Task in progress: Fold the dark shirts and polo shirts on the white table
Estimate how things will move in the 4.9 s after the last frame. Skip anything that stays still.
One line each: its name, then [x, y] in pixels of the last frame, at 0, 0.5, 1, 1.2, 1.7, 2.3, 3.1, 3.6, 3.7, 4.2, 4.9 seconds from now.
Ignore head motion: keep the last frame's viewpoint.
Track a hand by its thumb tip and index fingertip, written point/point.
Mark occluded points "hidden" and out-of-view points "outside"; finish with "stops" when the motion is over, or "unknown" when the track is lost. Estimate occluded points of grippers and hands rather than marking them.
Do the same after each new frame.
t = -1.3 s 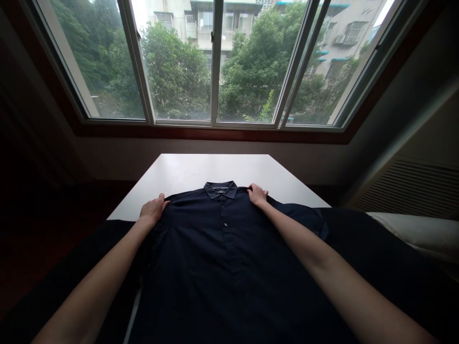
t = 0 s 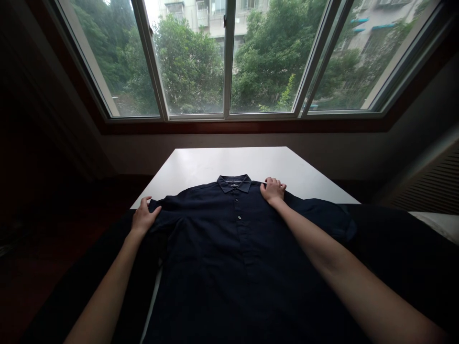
navy short-sleeved button shirt: [242, 268] [242, 269] [239, 270] [236, 271] [236, 271] [237, 269] [236, 270] [244, 278] [244, 278] [246, 279] [246, 286]
left hand: [160, 207]/[151, 198] [163, 206]/[157, 196] [162, 212]/[154, 187] [164, 210]/[159, 179] [194, 232]/[208, 204] [193, 216]/[193, 212] [186, 222]/[183, 215] [216, 233]/[216, 217] [215, 233]/[215, 217] unknown
right hand: [263, 184]/[265, 182] [223, 191]/[225, 184] [214, 192]/[219, 184] [218, 189]/[220, 185] [199, 197]/[202, 199] [207, 215]/[204, 210] [211, 215]/[208, 208] [242, 198]/[243, 196] [279, 202]/[283, 200] [336, 213]/[340, 210] [307, 194]/[310, 186]

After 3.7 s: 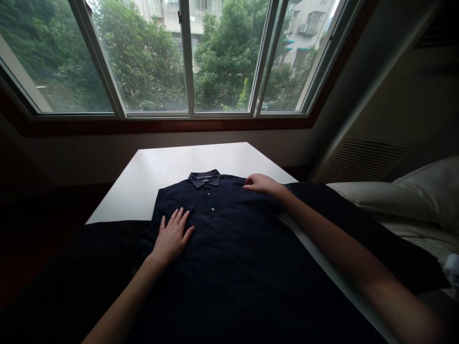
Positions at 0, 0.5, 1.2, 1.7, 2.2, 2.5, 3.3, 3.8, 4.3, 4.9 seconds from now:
right hand: [244, 189]/[246, 187] [284, 191]/[286, 188] [263, 180]/[265, 173] [236, 190]/[239, 187] [268, 208]/[267, 202] [271, 211]/[272, 207] [250, 183]/[252, 185] [251, 180]/[252, 176] [246, 185]/[248, 180] [253, 176]/[251, 177]

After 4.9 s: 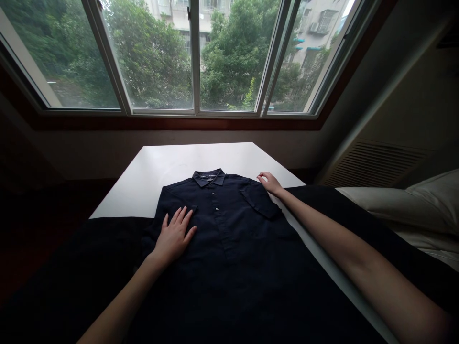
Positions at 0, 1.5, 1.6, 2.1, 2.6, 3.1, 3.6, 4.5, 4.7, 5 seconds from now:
navy short-sleeved button shirt: [224, 260] [222, 258] [222, 259] [224, 259] [226, 260] [232, 265] [232, 266] [228, 262] [234, 260] [229, 258]
left hand: [194, 227]/[193, 211] [263, 180]/[260, 182] [263, 180]/[259, 182] [264, 183]/[257, 183] [264, 182]/[262, 183] [262, 187]/[257, 182] [249, 181]/[246, 182] [259, 179]/[256, 182] unknown
right hand: [259, 177]/[257, 178] [290, 217]/[284, 214] [289, 217]/[284, 214] [290, 215]/[285, 213] [291, 215]/[285, 212] [282, 217]/[274, 204] [285, 216]/[279, 204] [290, 217]/[281, 210] stops

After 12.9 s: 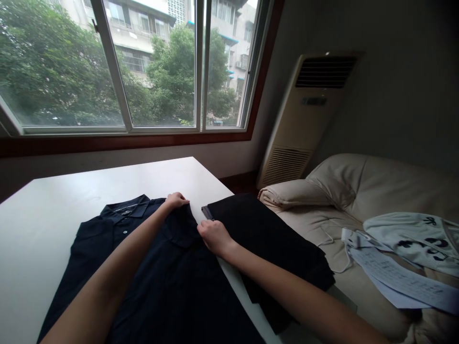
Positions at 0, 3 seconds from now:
navy short-sleeved button shirt: [151, 296] outside
left hand: [189, 202]/[184, 204] [146, 248]/[145, 229]
right hand: [207, 235]/[202, 235] outside

